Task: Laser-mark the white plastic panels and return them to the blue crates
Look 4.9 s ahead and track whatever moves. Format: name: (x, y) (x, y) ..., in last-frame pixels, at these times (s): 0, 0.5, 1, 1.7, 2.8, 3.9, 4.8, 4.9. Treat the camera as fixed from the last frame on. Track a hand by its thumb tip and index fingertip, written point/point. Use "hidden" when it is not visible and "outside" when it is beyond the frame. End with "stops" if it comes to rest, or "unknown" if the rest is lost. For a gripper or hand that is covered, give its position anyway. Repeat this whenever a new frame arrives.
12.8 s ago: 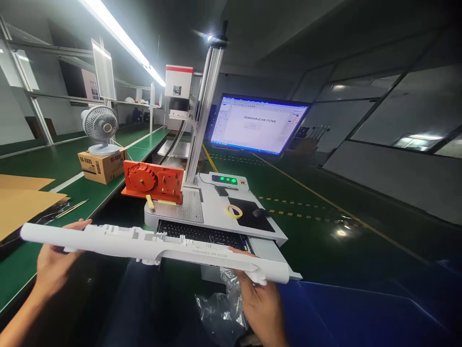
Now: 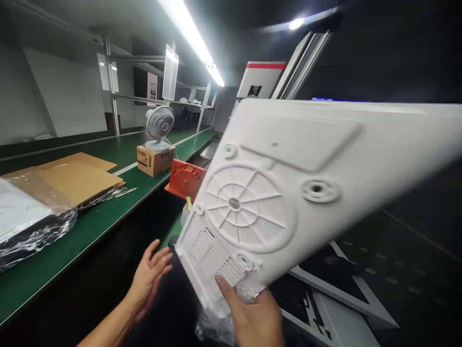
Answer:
white plastic vented panel: (245, 198) (166, 269) (183, 232) (203, 187) (203, 185) stops
clear plastic bag: (220, 323) (300, 345) (263, 305) (239, 243) (242, 245) (242, 254) (272, 282) (276, 294)
left hand: (164, 255)/(159, 238) (124, 245)/(118, 234) (128, 219)/(116, 210) (173, 180)/(165, 171) (177, 174)/(168, 160) (192, 165)/(189, 165) (178, 206)/(178, 195) (175, 219)/(175, 208)
right hand: (220, 273)/(226, 267) (235, 322)/(223, 305) (250, 272)/(253, 278) (231, 204)/(234, 207) (232, 199)/(236, 201) (235, 198)/(237, 199) (267, 235)/(267, 244) (276, 249)/(276, 258)

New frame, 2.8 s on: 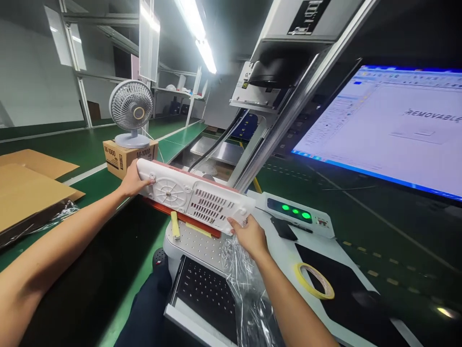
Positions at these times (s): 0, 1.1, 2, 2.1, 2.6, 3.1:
clear plastic bag: (247, 292) (247, 306) outside outside outside outside
left hand: (155, 181)/(142, 161) (174, 169)/(171, 168) (152, 234)/(153, 216) (148, 253)/(149, 235) (153, 306)/(151, 296) (155, 303)/(153, 296)
right hand: (230, 217)/(236, 218) (233, 215)/(236, 214) (305, 315)/(296, 316) outside outside (277, 341)/(270, 332)

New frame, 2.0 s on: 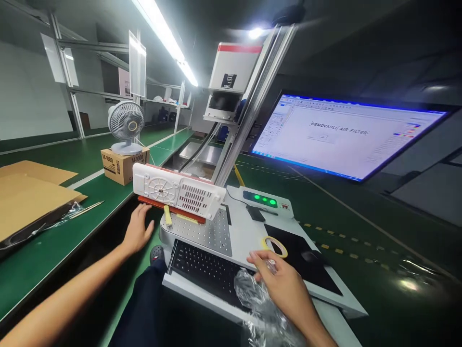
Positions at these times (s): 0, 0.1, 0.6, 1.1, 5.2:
clear plastic bag: (261, 313) (267, 330) outside (248, 341) hidden
left hand: (152, 221)/(151, 207) (149, 238)/(149, 223) (155, 284)/(152, 279) (156, 281)/(154, 278) (161, 288)/(158, 275)
right hand: (252, 253)/(252, 260) (262, 269)/(262, 277) (230, 323)/(227, 330) (247, 290)/(245, 288) unknown

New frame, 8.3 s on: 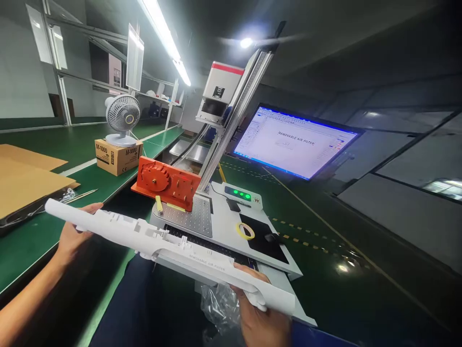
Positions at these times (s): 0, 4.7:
clear plastic bag: (220, 310) outside
right hand: (234, 275)/(233, 269) outside

